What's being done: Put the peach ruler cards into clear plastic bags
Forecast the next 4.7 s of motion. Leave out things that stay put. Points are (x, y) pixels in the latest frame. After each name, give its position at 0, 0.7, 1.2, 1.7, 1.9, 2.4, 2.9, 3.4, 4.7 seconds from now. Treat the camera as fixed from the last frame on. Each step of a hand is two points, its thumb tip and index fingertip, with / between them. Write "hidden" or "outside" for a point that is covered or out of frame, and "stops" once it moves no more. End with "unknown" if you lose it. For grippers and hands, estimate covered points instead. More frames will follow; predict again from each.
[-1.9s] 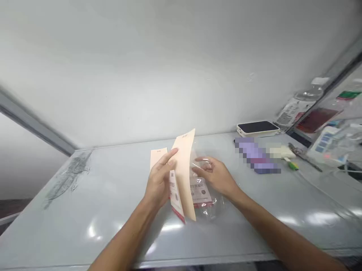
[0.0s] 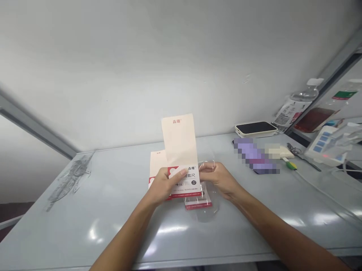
peach ruler card: (182, 157) (164, 151) (159, 148) (157, 151) (173, 156) (187, 169) (186, 188) (195, 194) (198, 198)
clear plastic snap bag: (206, 181) (196, 183) (194, 181) (193, 181) (195, 179) (202, 175) (203, 182) (205, 186) (206, 191)
left hand: (186, 172)/(187, 183) (173, 161)/(173, 171) (170, 162)/(170, 172) (171, 161)/(171, 173) (181, 168)/(183, 172) (192, 176)/(191, 187) (175, 161)/(179, 161) (182, 169)/(181, 165) (180, 166)/(180, 171)
right hand: (195, 177)/(197, 175) (194, 174)/(193, 175) (196, 170)/(191, 170) (196, 170)/(189, 168) (196, 168)/(189, 165) (200, 163)/(196, 161) (197, 183)/(193, 180) (197, 186)/(196, 183) (201, 191)/(200, 190)

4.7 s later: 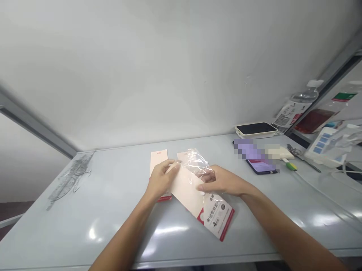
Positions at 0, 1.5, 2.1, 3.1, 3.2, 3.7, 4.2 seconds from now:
peach ruler card: (197, 198) (193, 175) (195, 172) (193, 178) (193, 180) (194, 173) (209, 173)
clear plastic snap bag: (206, 190) (196, 175) (196, 172) (195, 177) (195, 179) (195, 172) (210, 173)
peach ruler card: (158, 162) (158, 162) (158, 162) (158, 162) (158, 162) (158, 162) (161, 174)
left hand: (180, 166)/(180, 171) (188, 174)/(180, 182) (185, 173)/(181, 186) (187, 171)/(188, 179) (187, 171)/(186, 181) (187, 170)/(189, 179) (166, 167)/(156, 160)
right hand: (201, 191)/(199, 190) (194, 174)/(190, 171) (194, 169)/(193, 166) (195, 171)/(191, 178) (196, 170)/(191, 178) (195, 170)/(193, 176) (206, 164)/(205, 163)

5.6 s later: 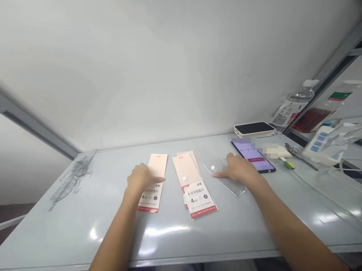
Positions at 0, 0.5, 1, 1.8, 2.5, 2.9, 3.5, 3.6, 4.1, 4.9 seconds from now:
peach ruler card: (153, 182) (155, 164) (188, 167) (179, 159) (181, 165) (173, 157) (176, 159) (175, 159) (165, 152) (185, 167)
clear plastic snap bag: (225, 177) (216, 165) (202, 160) (202, 155) (202, 174) (201, 160) (202, 169) (200, 170) (199, 166) (203, 165)
left hand: (163, 179)/(147, 171) (156, 156)/(146, 147) (192, 179)/(180, 152) (181, 171)/(161, 145) (185, 180)/(181, 156) (175, 165)/(175, 156) (179, 166)/(177, 159) (179, 166)/(176, 160) (168, 160)/(166, 154) (187, 173)/(187, 168)
right hand: (214, 174)/(227, 164) (211, 153)/(215, 154) (191, 177)/(196, 154) (200, 165)/(195, 162) (197, 169)/(192, 170) (196, 171)/(191, 157) (192, 180)/(188, 175) (193, 179)/(190, 177) (194, 174)/(189, 169) (197, 167)/(192, 160)

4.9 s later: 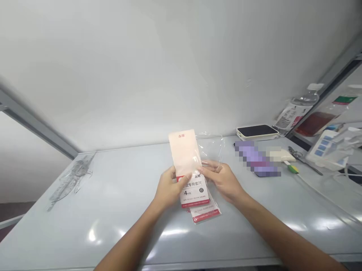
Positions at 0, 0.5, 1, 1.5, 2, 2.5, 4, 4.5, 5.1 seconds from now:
peach ruler card: (189, 169) (192, 177) (190, 189) (199, 203) (201, 206) (202, 209) (195, 178) (194, 179) (200, 165)
clear plastic snap bag: (208, 167) (207, 176) (204, 179) (207, 190) (210, 195) (211, 200) (201, 173) (201, 177) (206, 161)
left hand: (191, 175)/(190, 169) (184, 169)/(189, 180) (181, 168)/(185, 165) (177, 167)/(180, 177) (181, 174)/(181, 175) (182, 179)/(180, 176) (195, 181)/(193, 164) (192, 176)/(189, 168) (191, 173)/(194, 177)
right hand: (201, 169)/(195, 162) (200, 169)/(196, 161) (197, 178)/(192, 170) (200, 190)/(192, 183) (202, 194)/(195, 189) (201, 197)/(189, 183) (200, 170)/(197, 171) (198, 171)/(197, 171) (205, 162)/(203, 162)

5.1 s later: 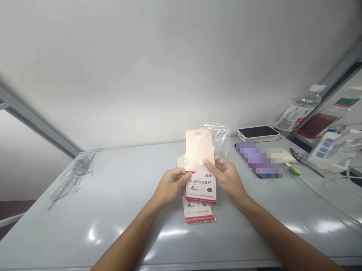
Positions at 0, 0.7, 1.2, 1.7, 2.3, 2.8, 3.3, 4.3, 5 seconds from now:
peach ruler card: (201, 166) (199, 171) (198, 175) (197, 180) (194, 190) (191, 193) (191, 195) (201, 175) (199, 179)
clear plastic snap bag: (207, 162) (204, 168) (202, 171) (201, 178) (198, 187) (195, 189) (195, 191) (201, 172) (200, 178)
left hand: (192, 174)/(195, 178) (189, 171)/(189, 176) (193, 175)/(196, 174) (192, 175)/(193, 177) (184, 166)/(189, 173) (178, 164)/(181, 166) (175, 163)/(178, 164) (192, 176)/(189, 188) (195, 176)/(196, 183)
right hand: (207, 162)/(204, 163) (202, 169)/(197, 166) (199, 173)/(196, 171) (198, 174)/(195, 173) (197, 184)/(188, 176) (195, 197)/(186, 190) (190, 189)/(187, 191) (197, 174)/(197, 178) (197, 175)/(194, 183)

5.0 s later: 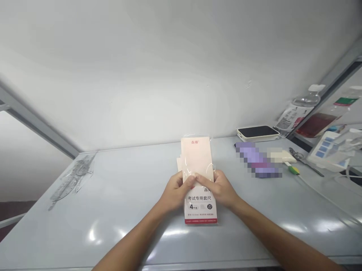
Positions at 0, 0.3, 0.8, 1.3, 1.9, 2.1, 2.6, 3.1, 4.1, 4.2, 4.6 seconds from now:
peach ruler card: (199, 179) (197, 182) (191, 176) (191, 184) (190, 184) (190, 184) (190, 185) (199, 180) (198, 182) (196, 182) (197, 185)
clear plastic snap bag: (199, 178) (197, 181) (192, 176) (191, 184) (190, 184) (191, 184) (191, 184) (199, 180) (198, 182) stops
left hand: (195, 176)/(195, 183) (192, 176)/(192, 189) (188, 172)/(186, 182) (183, 174)/(174, 185) (190, 181)/(183, 192) (188, 182)/(178, 187) (186, 183)/(181, 187) (187, 180)/(186, 183) (186, 179)/(191, 179) (186, 179)/(191, 179) (188, 181)/(192, 185)
right hand: (197, 175)/(194, 183) (197, 175)/(195, 189) (195, 174)/(192, 175) (198, 177)/(199, 173) (195, 186)/(206, 196) (197, 185)/(203, 192) (197, 180)/(202, 184) (194, 176)/(194, 177) (194, 178)/(194, 185) (194, 178)/(194, 186) (194, 182)/(198, 193)

